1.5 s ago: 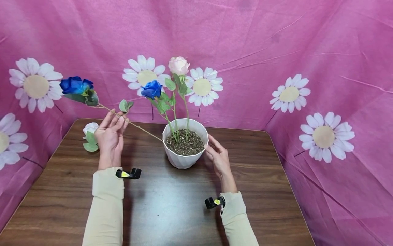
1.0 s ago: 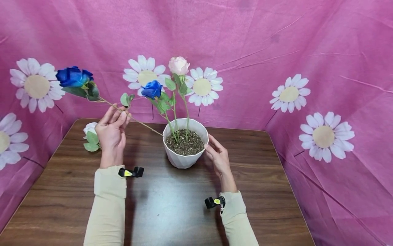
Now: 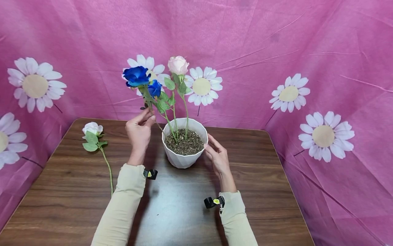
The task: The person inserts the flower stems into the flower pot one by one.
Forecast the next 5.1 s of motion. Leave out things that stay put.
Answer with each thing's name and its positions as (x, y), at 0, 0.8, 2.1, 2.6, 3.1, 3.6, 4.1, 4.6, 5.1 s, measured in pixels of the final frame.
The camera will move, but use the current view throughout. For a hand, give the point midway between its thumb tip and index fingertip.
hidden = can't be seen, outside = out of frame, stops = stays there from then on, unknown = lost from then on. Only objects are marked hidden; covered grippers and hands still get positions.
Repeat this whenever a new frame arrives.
blue rose with stem: (146, 100) (152, 104) stops
left hand: (154, 111) (160, 117) (162, 117) (152, 121) (129, 128) (105, 141) (100, 154) (107, 158) (107, 161)

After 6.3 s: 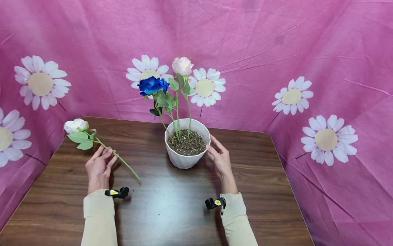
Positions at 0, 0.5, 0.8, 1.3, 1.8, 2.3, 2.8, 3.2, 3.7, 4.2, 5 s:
white rose with stem: (100, 142) (100, 129) (106, 124) (111, 108) (123, 93) (143, 89) (164, 90) (185, 96) (199, 104) (208, 108) (220, 118)
left hand: (109, 147) (111, 134) (117, 128) (124, 114) (137, 102) (156, 100) (175, 102) (189, 106) (201, 113) (207, 119) (212, 132)

